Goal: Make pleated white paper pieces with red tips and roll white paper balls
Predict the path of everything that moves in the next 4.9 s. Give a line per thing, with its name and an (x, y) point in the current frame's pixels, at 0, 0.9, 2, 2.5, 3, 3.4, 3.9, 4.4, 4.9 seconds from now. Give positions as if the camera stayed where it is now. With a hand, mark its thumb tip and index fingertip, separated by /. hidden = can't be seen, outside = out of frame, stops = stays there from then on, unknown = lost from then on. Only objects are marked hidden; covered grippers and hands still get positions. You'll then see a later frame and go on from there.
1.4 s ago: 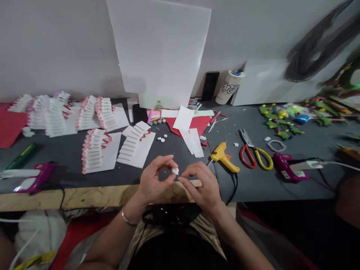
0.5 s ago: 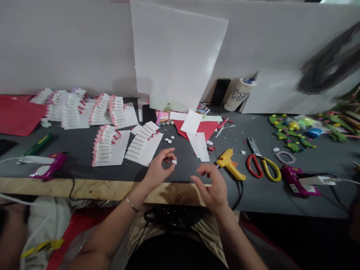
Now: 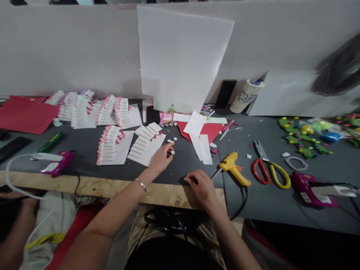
right hand: (186, 176)/(187, 180) (191, 168)/(186, 169) (189, 137)/(188, 141) (188, 141)/(187, 146) (192, 140)/(191, 144) (177, 153)/(175, 153) (174, 154)/(174, 155) (175, 152)/(174, 153) (174, 148)/(175, 151)

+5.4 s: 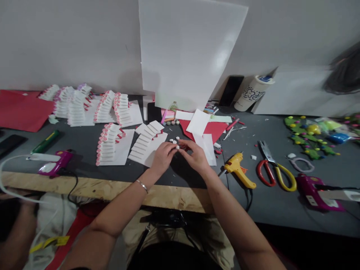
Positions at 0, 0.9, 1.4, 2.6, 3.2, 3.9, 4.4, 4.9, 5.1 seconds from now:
small rolled white paper ball: (178, 147) (181, 143) (181, 144) (181, 145) (181, 143) (181, 142) (180, 143) (181, 140) (178, 142)
left hand: (176, 149)/(178, 147) (180, 144)/(180, 142) (180, 146)/(180, 145) (169, 139)/(169, 145) (170, 142)/(172, 142) (176, 142)/(177, 138) (178, 144)/(180, 143) (175, 143)/(176, 139) (170, 139)/(174, 148)
right hand: (180, 149)/(177, 143) (182, 145)/(186, 137) (181, 147)/(186, 140) (183, 146)/(182, 137) (184, 147)/(181, 137) (183, 144)/(182, 135) (180, 145)/(184, 137) (182, 143)/(186, 139) (179, 145)/(179, 143)

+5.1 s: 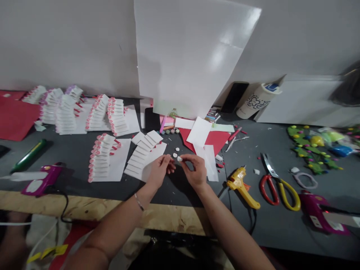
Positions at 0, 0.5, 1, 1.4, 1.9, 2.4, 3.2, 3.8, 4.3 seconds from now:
long white paper strip: (200, 152) (200, 152) (200, 152) (200, 152) (200, 152) (200, 152) (200, 152) (207, 158) (162, 169)
left hand: (170, 154)/(174, 162) (173, 155)/(171, 168) (171, 158)/(173, 158) (176, 161)/(175, 164) (197, 168)/(191, 176) (212, 163)/(206, 172) (226, 169)/(219, 176) (205, 149)/(205, 154) (152, 176)/(151, 176)
right hand: (181, 161)/(181, 159) (183, 159)/(182, 157) (186, 158)/(183, 150) (185, 158)/(186, 160) (211, 171)/(211, 175) (256, 157)/(253, 164) (250, 156)/(249, 167) (276, 163)/(271, 170) (179, 198)/(175, 180)

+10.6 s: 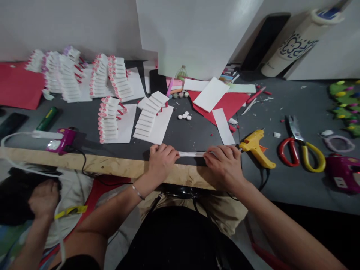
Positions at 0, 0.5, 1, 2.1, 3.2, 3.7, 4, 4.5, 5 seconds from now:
long white paper strip: (191, 154) (191, 154) (192, 153) (212, 131) (211, 119) (217, 117) stops
left hand: (179, 155)/(179, 157) (179, 154)/(177, 156) (179, 151)/(177, 152) (200, 132)/(201, 133) (193, 123)/(195, 127) (195, 125)/(194, 121) (193, 124)/(194, 125) (197, 128)/(200, 127) (199, 133)/(200, 136)
right hand: (207, 157)/(203, 157) (206, 154)/(205, 155) (207, 150)/(208, 153) (222, 130)/(223, 132) (205, 118)/(201, 120) (216, 115)/(210, 119) (214, 116)/(209, 119) (215, 116)/(208, 118) (219, 115)/(212, 118)

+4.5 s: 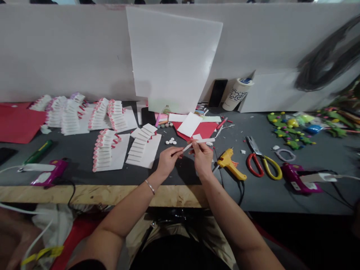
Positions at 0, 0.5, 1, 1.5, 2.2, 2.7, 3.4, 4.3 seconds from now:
left hand: (183, 151)/(185, 150) (185, 156)/(187, 158) (180, 152)/(184, 152) (185, 154)/(188, 154) (190, 156)/(188, 160) (181, 150)/(179, 160) (186, 152)/(186, 153) (188, 166)/(181, 162)
right hand: (193, 141)/(189, 143) (195, 140)/(192, 143) (200, 138)/(199, 140) (196, 140)/(195, 142) (197, 141)/(195, 142) (194, 140)/(193, 141) (197, 139)/(195, 140) (189, 146)/(186, 146)

